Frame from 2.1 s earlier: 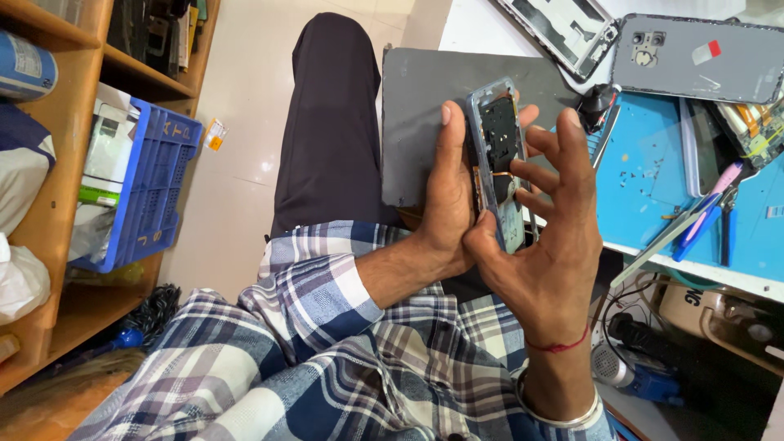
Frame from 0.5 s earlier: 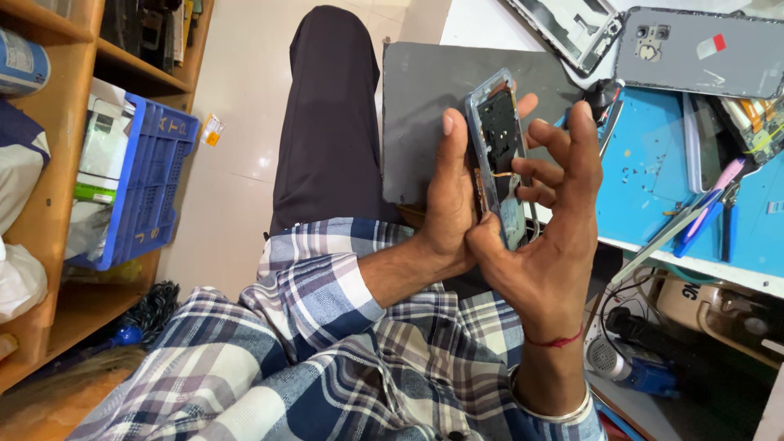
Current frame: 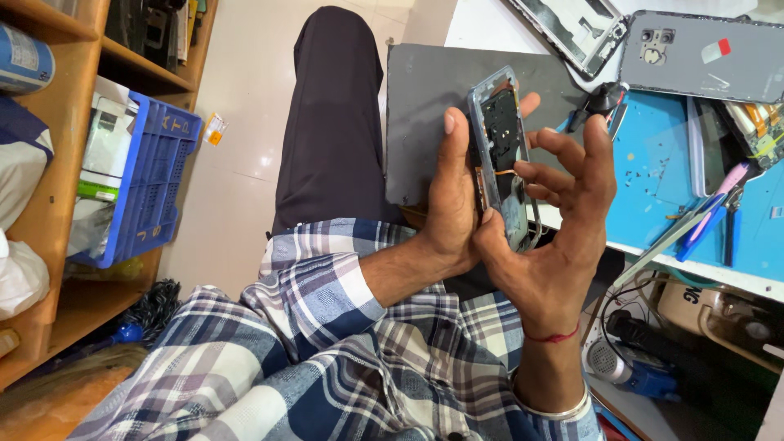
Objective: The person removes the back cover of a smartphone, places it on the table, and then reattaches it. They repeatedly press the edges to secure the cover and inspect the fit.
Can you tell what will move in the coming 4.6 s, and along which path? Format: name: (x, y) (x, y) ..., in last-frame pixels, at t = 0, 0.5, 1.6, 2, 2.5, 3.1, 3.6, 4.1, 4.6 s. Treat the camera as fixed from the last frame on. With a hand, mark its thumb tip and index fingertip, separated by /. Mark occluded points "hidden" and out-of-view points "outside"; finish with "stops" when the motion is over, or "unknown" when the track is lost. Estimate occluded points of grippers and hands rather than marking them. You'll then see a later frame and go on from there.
left hand: (439, 121)/(509, 91) (453, 111)/(512, 87) (412, 109)/(506, 75) (401, 107)/(499, 69) (391, 107)/(494, 59) (452, 112)/(507, 69) (447, 110)/(525, 75) (457, 103)/(551, 61) (468, 120)/(542, 70)
right hand: (492, 214)/(598, 139) (494, 229)/(605, 161) (473, 243)/(586, 181) (473, 246)/(599, 194) (469, 244)/(589, 199) (472, 248)/(583, 179) (567, 252)/(585, 206) (582, 252)/(542, 259) (549, 260)/(576, 217)

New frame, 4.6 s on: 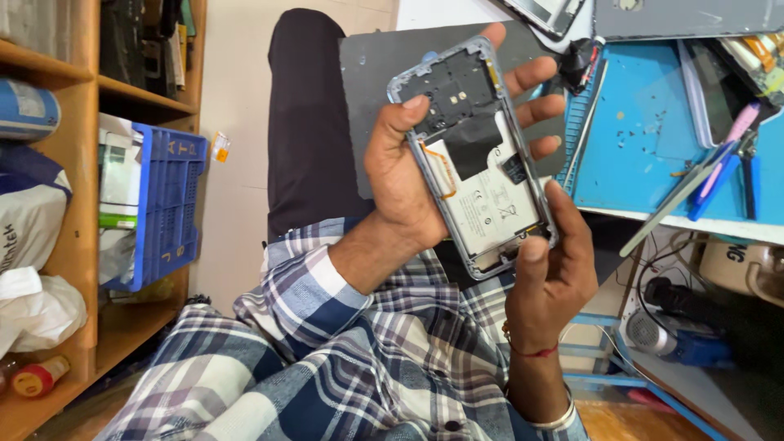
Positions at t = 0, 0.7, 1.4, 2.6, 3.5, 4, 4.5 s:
left hand: (417, 106)/(494, 40) (417, 116)/(467, 58) (408, 115)/(477, 33) (417, 294)/(479, 238) (412, 266)/(423, 259) (412, 265)/(420, 266) (414, 266)/(419, 274)
right hand: (528, 240)/(557, 191) (455, 253)/(558, 178) (475, 256)/(460, 273) (478, 269)/(508, 247) (484, 281)/(502, 249) (486, 280)/(476, 267) (484, 282)/(477, 274)

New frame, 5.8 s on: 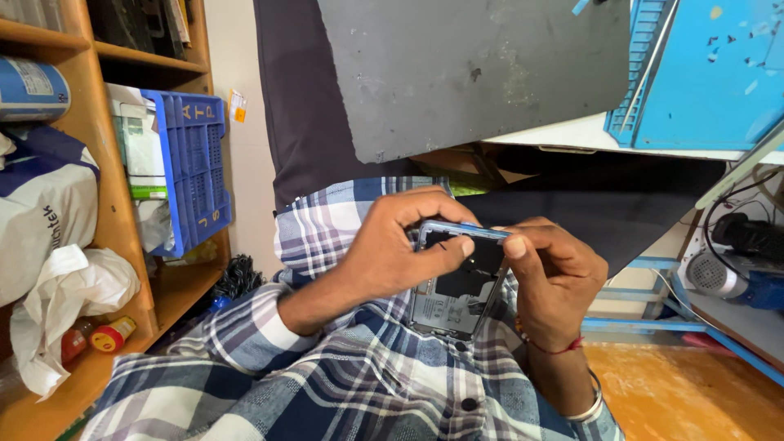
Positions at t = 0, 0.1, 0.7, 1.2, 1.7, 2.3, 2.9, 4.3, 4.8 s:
left hand: (468, 249)/(472, 233) (473, 248)/(476, 232) (468, 226)/(475, 216) (467, 219)/(474, 209) (466, 220)/(463, 222) (456, 226)/(460, 211) (464, 220)/(458, 225) (467, 220)/(459, 225) (458, 214)/(461, 214)
right hand: (511, 238)/(504, 237) (512, 238)/(504, 238) (513, 220)/(507, 230) (498, 216)/(498, 210) (481, 224)/(487, 220) (477, 223)/(501, 202) (480, 219)/(485, 210) (475, 220)/(487, 213) (492, 224)/(492, 197)

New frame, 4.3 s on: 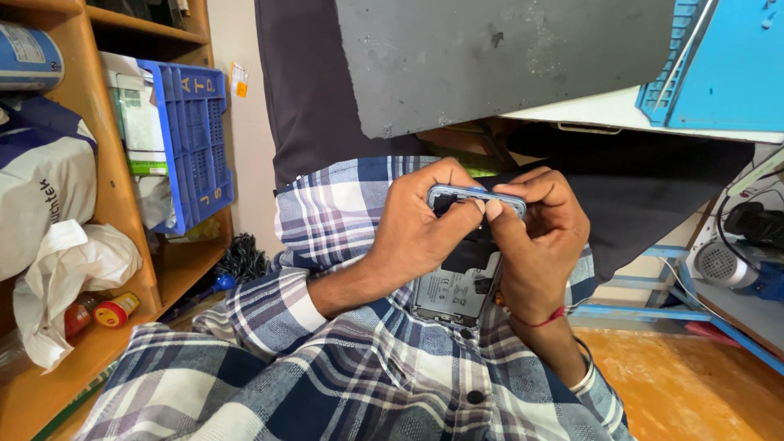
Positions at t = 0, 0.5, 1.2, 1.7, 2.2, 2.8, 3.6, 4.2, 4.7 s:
left hand: (483, 203)/(474, 208) (473, 196)/(476, 196) (500, 319)/(513, 283) (505, 314)/(515, 277) (505, 309)/(508, 271) (483, 249)/(469, 231) (470, 232)/(472, 216) (444, 221)/(445, 208) (437, 215)/(438, 199)
right hand: (491, 203)/(505, 195) (509, 207)/(510, 179) (544, 321)/(562, 285) (552, 310)/(561, 279) (529, 295)/(547, 268) (491, 255)/(503, 229) (462, 249)/(478, 222) (450, 254)/(465, 234) (455, 268)/(458, 241)

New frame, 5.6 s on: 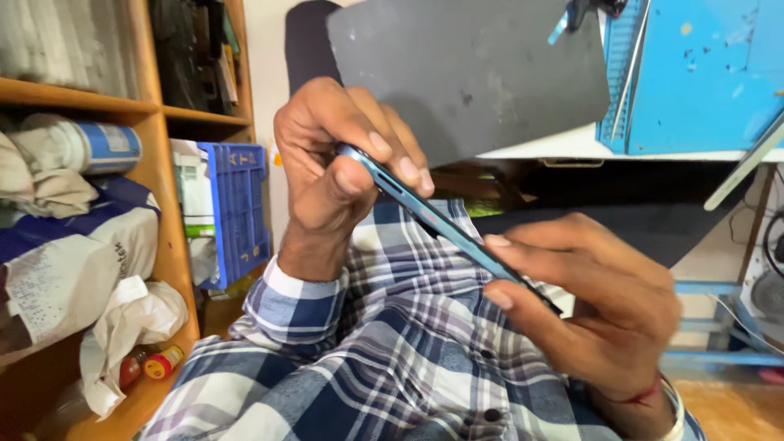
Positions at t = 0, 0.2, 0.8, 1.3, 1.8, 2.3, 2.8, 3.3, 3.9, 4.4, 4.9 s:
left hand: (350, 180)/(374, 147) (321, 164)/(355, 131) (286, 123)/(324, 96) (284, 123)/(324, 109) (281, 95)/(327, 98) (319, 116)/(353, 118) (324, 115)/(357, 120) (313, 106)/(352, 118) (305, 108)/(340, 127) (334, 110)/(357, 119) (339, 142)/(369, 131)
right hand: (488, 283)/(507, 241) (501, 270)/(526, 235) (502, 299)/(539, 239) (531, 283)/(551, 260) (519, 293)/(548, 243) (561, 282)/(576, 245) (552, 290)/(574, 250) (539, 290)/(568, 244) (496, 317)/(523, 280) (521, 217)/(532, 194) (520, 245)/(537, 216)

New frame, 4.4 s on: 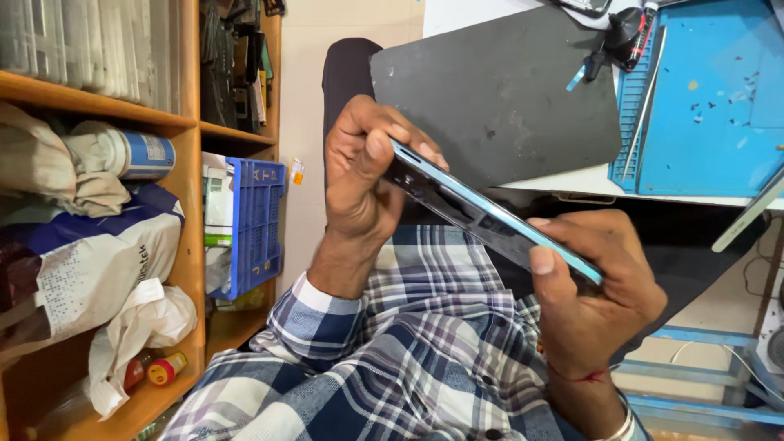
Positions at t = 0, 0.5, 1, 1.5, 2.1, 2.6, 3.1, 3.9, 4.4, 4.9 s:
left hand: (372, 140)/(390, 148) (379, 169)/(404, 160) (407, 177)/(418, 163) (466, 161)/(496, 155) (469, 177)/(513, 175) (434, 179)/(490, 176) (466, 157)/(509, 158) (489, 94)/(601, 47) (488, 67)/(587, 42) (547, 80)/(577, 20)
right hand: (537, 245)/(547, 224) (536, 270)/(552, 245) (532, 259)/(548, 220) (586, 229)/(619, 202) (576, 250)/(611, 225) (558, 256)/(593, 234) (571, 238)/(604, 216) (635, 182)/(591, 154) (573, 212)/(597, 181) (540, 188)/(580, 151)

